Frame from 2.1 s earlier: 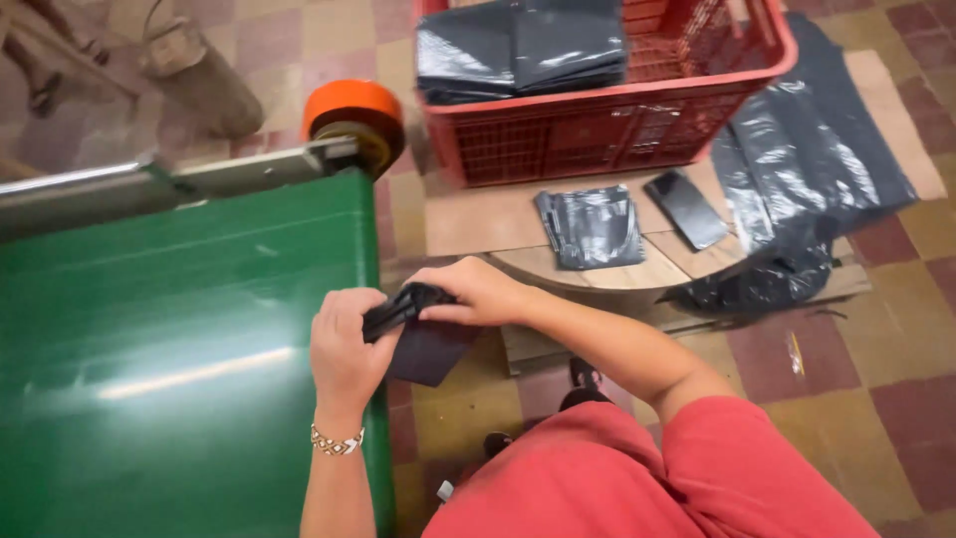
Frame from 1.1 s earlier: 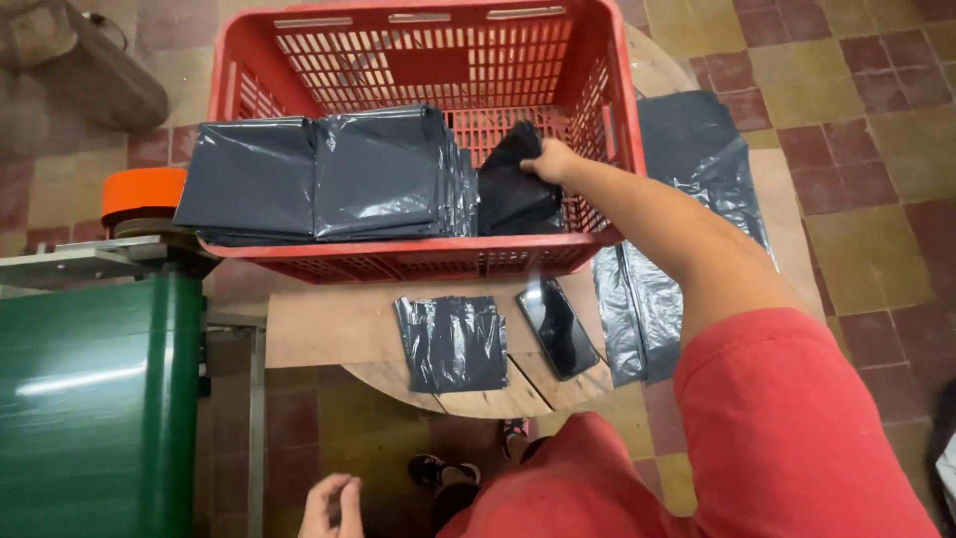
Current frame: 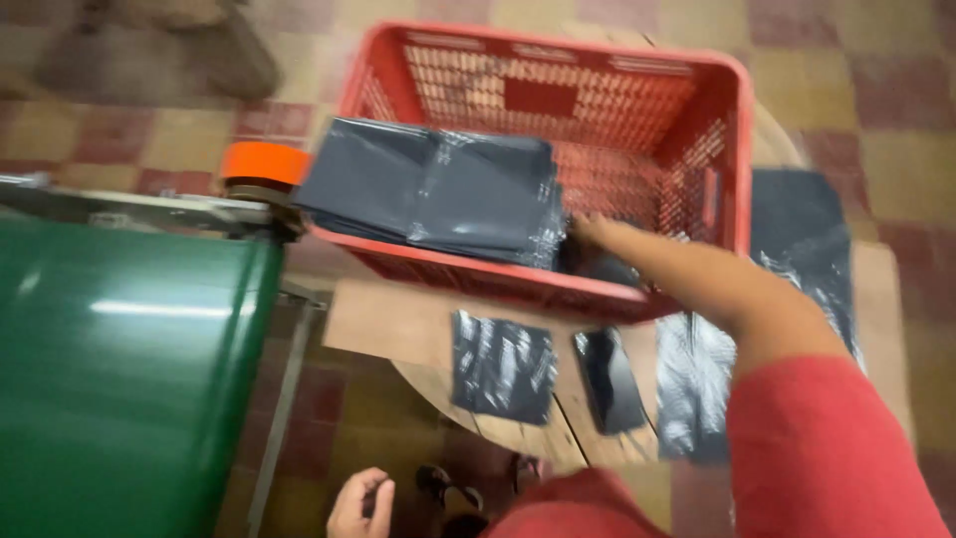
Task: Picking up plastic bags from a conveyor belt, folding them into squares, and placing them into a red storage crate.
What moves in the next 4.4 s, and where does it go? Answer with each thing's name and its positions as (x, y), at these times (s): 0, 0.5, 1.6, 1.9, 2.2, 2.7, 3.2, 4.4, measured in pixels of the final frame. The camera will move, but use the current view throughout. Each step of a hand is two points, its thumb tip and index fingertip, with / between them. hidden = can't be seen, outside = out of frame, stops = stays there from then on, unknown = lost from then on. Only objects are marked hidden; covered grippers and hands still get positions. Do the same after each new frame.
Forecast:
left hand: (385, 478)/(384, 472) (360, 491)/(354, 491) outside outside outside outside outside outside
right hand: (576, 232)/(566, 224) (608, 208)/(616, 188) outside outside outside (125, 460)/(111, 443) (127, 379)/(129, 340) (77, 378)/(77, 378)

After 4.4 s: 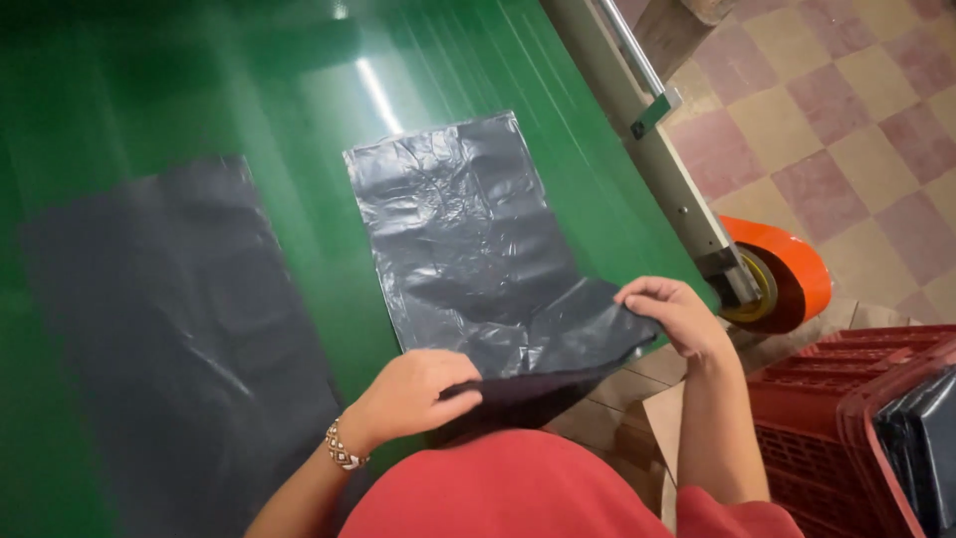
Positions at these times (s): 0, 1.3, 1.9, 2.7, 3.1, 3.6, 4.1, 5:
black plastic bag: (485, 284) (489, 277) (455, 202) (458, 195) (465, 192) (465, 213) (477, 222) (491, 248)
left hand: (479, 392)/(473, 386) (412, 230)/(398, 219) (347, 186)/(395, 207) (378, 159)/(339, 106) (376, 150)/(376, 113) (350, 183)/(417, 193) (408, 237)/(385, 211) (476, 290)/(468, 293)
right hand: (626, 303)/(618, 296) (581, 406)/(576, 406) (507, 117)/(498, 107) (496, 143)/(517, 129) (496, 126)/(517, 116) (523, 190)/(526, 182) (541, 234)/(532, 213) (480, 317)/(468, 301)

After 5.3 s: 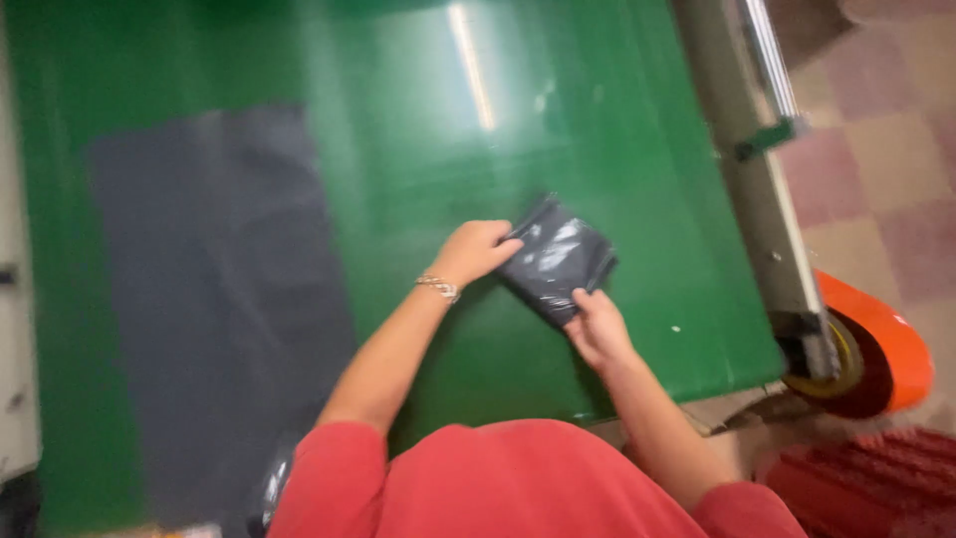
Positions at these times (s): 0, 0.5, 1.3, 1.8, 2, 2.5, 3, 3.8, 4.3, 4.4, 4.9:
black plastic bag: (221, 306) (254, 299) (258, 296) (269, 220) (284, 210) (272, 215) (262, 255) (279, 273) (314, 271) (312, 264) (402, 273)
left hand: (520, 248)/(499, 251) (323, 345)/(272, 310) (290, 375)/(309, 343) (57, 246)/(149, 266) (139, 261)/(144, 270) (218, 234)/(207, 217) (64, 226)/(136, 226) (207, 372)/(197, 367) (237, 281)/(218, 291) (238, 274)/(216, 275) (342, 293)/(330, 275)
right hand: (574, 291)/(573, 288) (408, 440)/(393, 408) (303, 481)/(315, 468) (271, 180)/(275, 175) (292, 138)/(301, 127) (276, 137)/(288, 118) (288, 273)/(265, 272) (205, 371)/(191, 350) (312, 304)/(311, 300) (316, 297)/(317, 295) (435, 310)/(466, 290)

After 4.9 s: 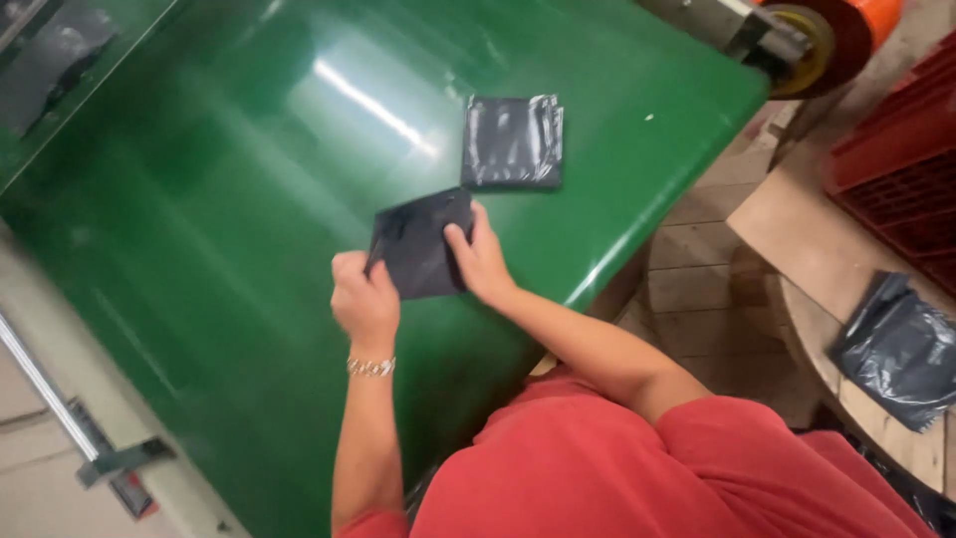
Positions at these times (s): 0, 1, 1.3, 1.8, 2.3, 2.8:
black plastic bag: (512, 142) (514, 136) (516, 138) (599, 179) (768, 336) outside
black plastic bag: (423, 244) (515, 132) (517, 135) (596, 177) (774, 338) outside
left hand: (378, 257)/(362, 253) (472, 126)/(465, 134) (492, 124)/(462, 131) (592, 186)/(578, 166) (779, 312)/(759, 236) outside/(954, 406)
right hand: (451, 222)/(466, 197) (530, 129)/(543, 76) (514, 174)/(514, 123) (586, 204)/(604, 92) (802, 342)/(806, 334) outside

